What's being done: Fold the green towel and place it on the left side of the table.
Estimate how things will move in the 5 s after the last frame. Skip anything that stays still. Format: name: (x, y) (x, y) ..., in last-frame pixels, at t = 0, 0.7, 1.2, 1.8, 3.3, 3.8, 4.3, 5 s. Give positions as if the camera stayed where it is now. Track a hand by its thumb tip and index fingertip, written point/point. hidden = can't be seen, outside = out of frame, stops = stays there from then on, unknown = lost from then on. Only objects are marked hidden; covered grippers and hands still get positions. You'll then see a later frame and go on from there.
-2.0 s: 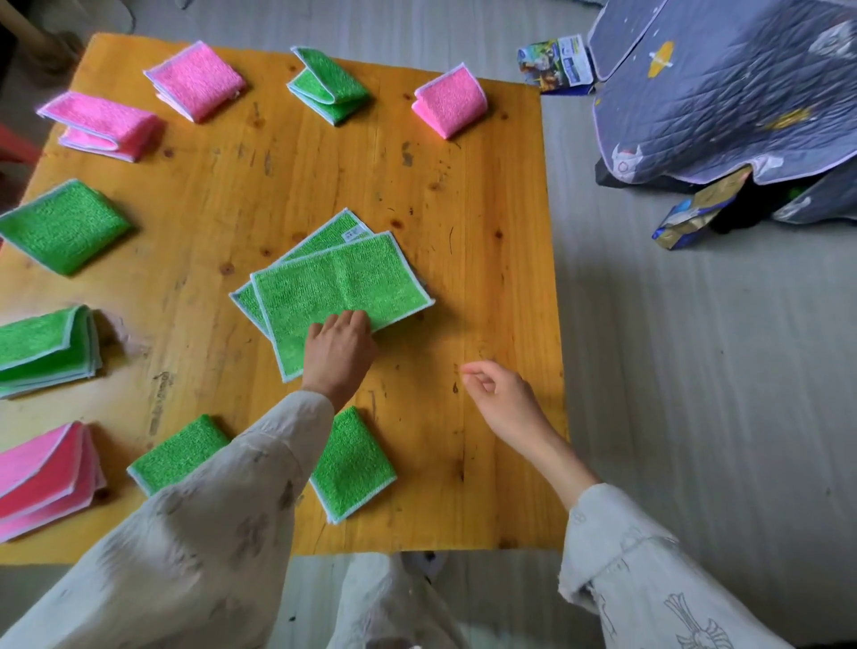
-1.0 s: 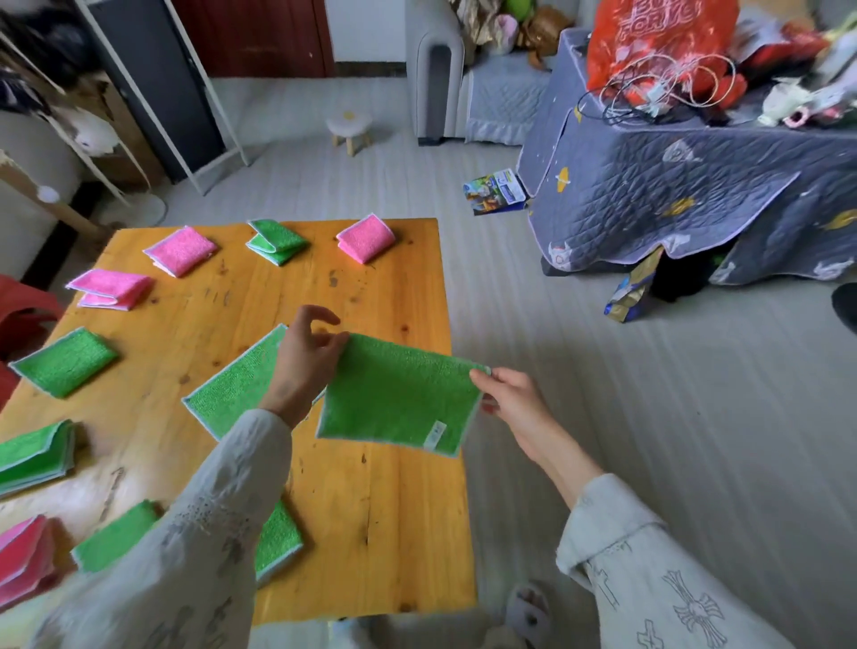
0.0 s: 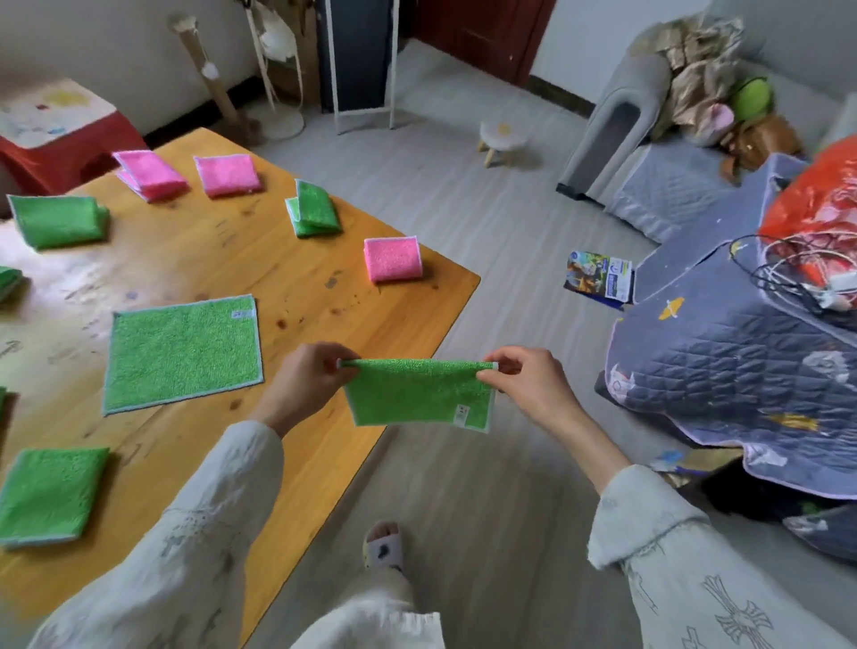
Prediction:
green towel with white trim: (419, 392) (362, 285) (267, 298) (254, 319) (236, 506) (179, 571) (155, 585) (169, 574)
green towel with white trim: (183, 352) (183, 352) (183, 352) (183, 352) (183, 352) (183, 352) (180, 350) (268, 400)
left hand: (352, 366)/(358, 358) (343, 282)/(336, 272) (234, 302)/(223, 287) (208, 348)/(205, 322) (200, 550)/(178, 561) (159, 622)/(131, 623) (169, 533)/(152, 522) (312, 446)/(292, 420)
right hand: (477, 369)/(480, 359) (356, 224)/(354, 224) (302, 253)/(300, 286) (276, 277)/(256, 271) (261, 473)/(256, 474) (206, 533)/(200, 533) (239, 389)/(226, 362) (319, 378)/(312, 369)

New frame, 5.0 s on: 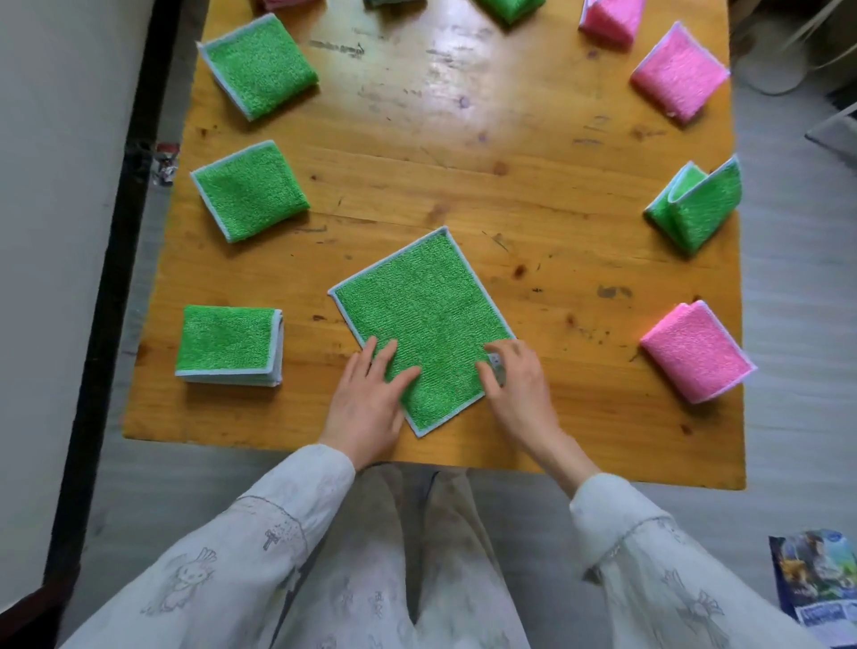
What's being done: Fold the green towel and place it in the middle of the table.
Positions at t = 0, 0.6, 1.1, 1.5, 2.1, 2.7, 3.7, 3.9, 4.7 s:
green towel with white trim: (424, 325) (436, 338) (438, 344) (449, 351) (437, 332) (433, 328) (437, 342) (441, 348) (425, 374)
left hand: (402, 397)/(419, 358) (419, 425)/(421, 376) (397, 401)/(396, 381) (394, 345)/(387, 333) (382, 345)/(375, 310) (437, 365)/(434, 324) (408, 376)/(417, 363) (385, 388)/(408, 354) (400, 363)/(392, 360)
right hand: (479, 361)/(486, 343) (491, 363)/(499, 365) (521, 417)/(496, 394) (516, 348)/(523, 366) (476, 289)/(481, 294) (450, 378)/(452, 339) (472, 397)/(480, 371) (466, 375)/(472, 383) (453, 348)/(457, 352)

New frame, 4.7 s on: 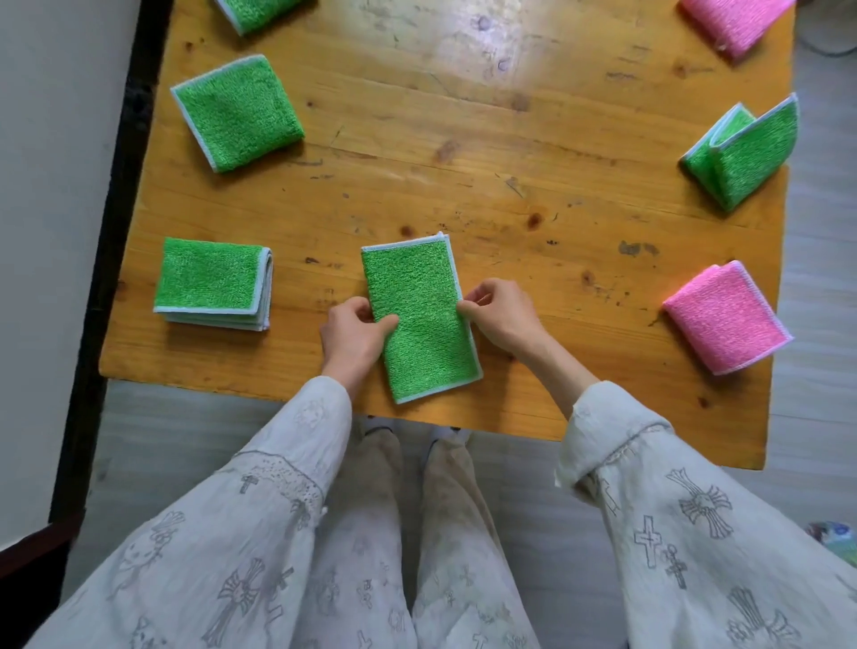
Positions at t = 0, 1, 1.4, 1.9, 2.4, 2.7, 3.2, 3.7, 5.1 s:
green towel with white trim: (420, 318) (424, 322) (427, 340) (423, 342) (426, 340) (421, 341) (428, 340) (452, 348) (555, 365)
left hand: (397, 313)/(389, 310) (377, 316)/(393, 298) (373, 313)/(388, 297) (381, 338)/(383, 310) (415, 359)/(409, 313) (398, 360)/(395, 312) (401, 357)/(405, 308) (437, 364)/(443, 310) (519, 385)/(530, 337)
right hand: (455, 301)/(460, 306) (479, 284)/(454, 285) (463, 321)/(460, 319) (462, 366)/(460, 337) (429, 364)/(445, 323) (434, 363)/(448, 320) (465, 367)/(464, 332) (489, 372)/(492, 353) (558, 399)/(560, 360)

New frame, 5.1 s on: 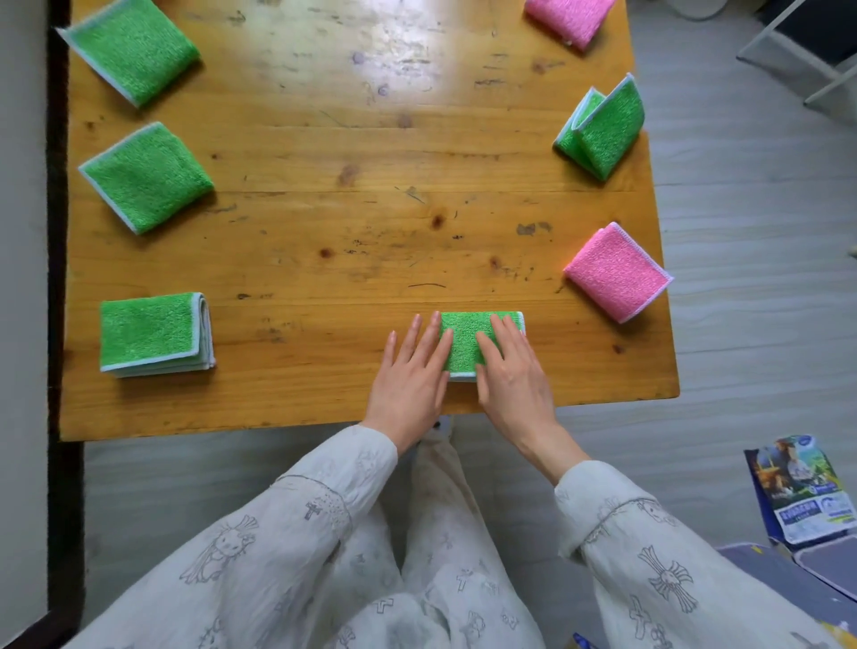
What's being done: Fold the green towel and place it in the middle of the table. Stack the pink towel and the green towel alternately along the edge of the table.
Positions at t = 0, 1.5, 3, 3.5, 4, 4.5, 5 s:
green towel with white trim: (154, 333) (305, 361) (270, 368) stops
left hand: (447, 367)/(449, 323) (289, 392)/(298, 343) (591, 360)/(588, 332) (621, 315)/(593, 295) (629, 266)/(582, 265) (648, 268)/(599, 263) (651, 292)/(615, 236)
right hand: (488, 373)/(483, 338) (344, 392)/(340, 353) (731, 365)/(715, 324) (776, 266)/(743, 237) (722, 193)/(682, 182) (617, 227)/(610, 235) (636, 221)/(628, 226)

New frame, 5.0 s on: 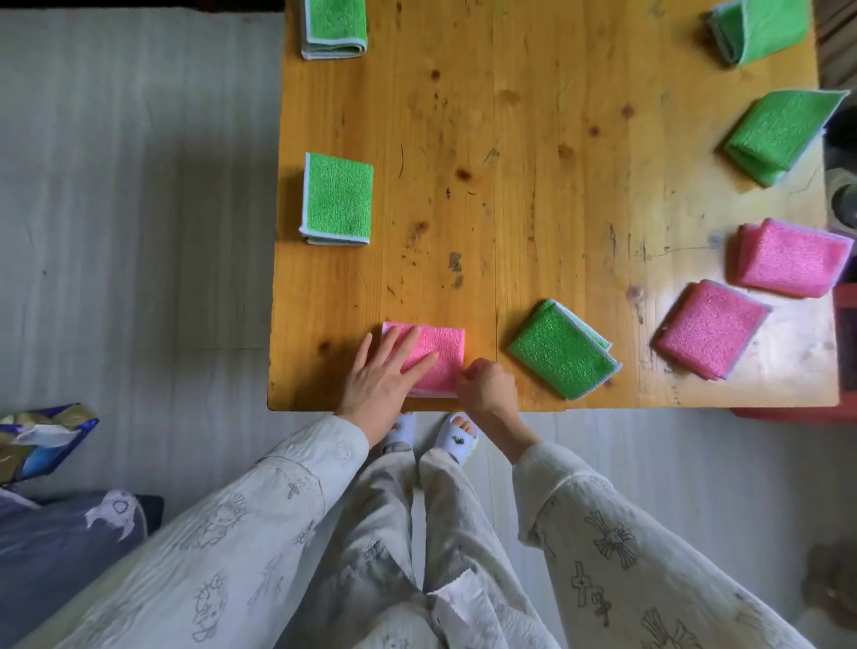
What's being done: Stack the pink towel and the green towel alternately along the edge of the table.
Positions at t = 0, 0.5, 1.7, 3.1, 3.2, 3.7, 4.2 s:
folded green towel: (564, 349) (564, 349) (586, 346) (592, 363) stops
folded pink towel: (711, 329) (711, 329) (711, 329) (711, 329) (710, 329) (719, 339) (765, 360)
left hand: (380, 381)/(439, 338) (417, 376)/(436, 340) (565, 385)/(576, 348) (643, 366)/(656, 345) (692, 357)/(694, 327) (729, 357)/(703, 325) (773, 379)/(772, 337)
right hand: (461, 377)/(460, 379) (488, 371)/(484, 387) (648, 339)/(632, 318) (757, 351)/(737, 339) (781, 332)/(765, 318) (787, 333)/(760, 328) (825, 368)/(798, 365)

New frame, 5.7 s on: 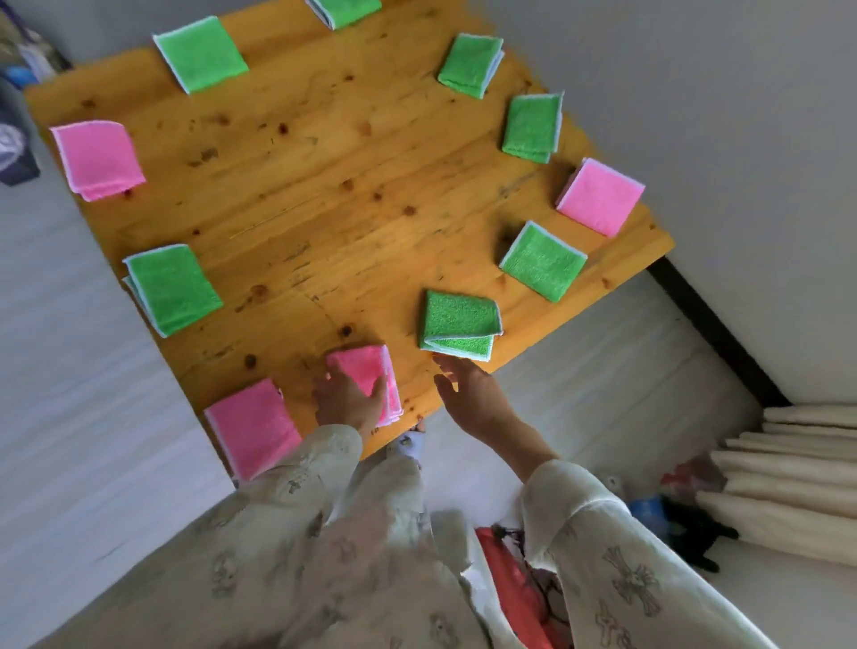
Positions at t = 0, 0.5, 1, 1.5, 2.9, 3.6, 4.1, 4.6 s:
folded pink towel: (367, 381) (395, 382) (386, 389) (398, 389) (391, 393) stops
folded green towel: (461, 324) (461, 324) (461, 324) (461, 324) (517, 319) (547, 301) stops
folded green towel: (542, 261) (542, 261) (542, 261) (542, 261) (542, 261) (542, 261) (540, 260) (569, 250)
left hand: (379, 377)/(325, 360) (389, 435)/(387, 371) (375, 425)/(382, 370) (400, 401)/(388, 380) (492, 348)/(482, 310) (521, 269)/(501, 248) (566, 261)/(528, 249) (596, 270)/(569, 242)
right hand: (438, 376)/(435, 354) (430, 366)/(409, 352) (436, 409)/(403, 378) (448, 357)/(448, 364) (537, 336)/(520, 305) (607, 264)/(590, 241) (627, 231)/(599, 216) (619, 219)/(592, 201)

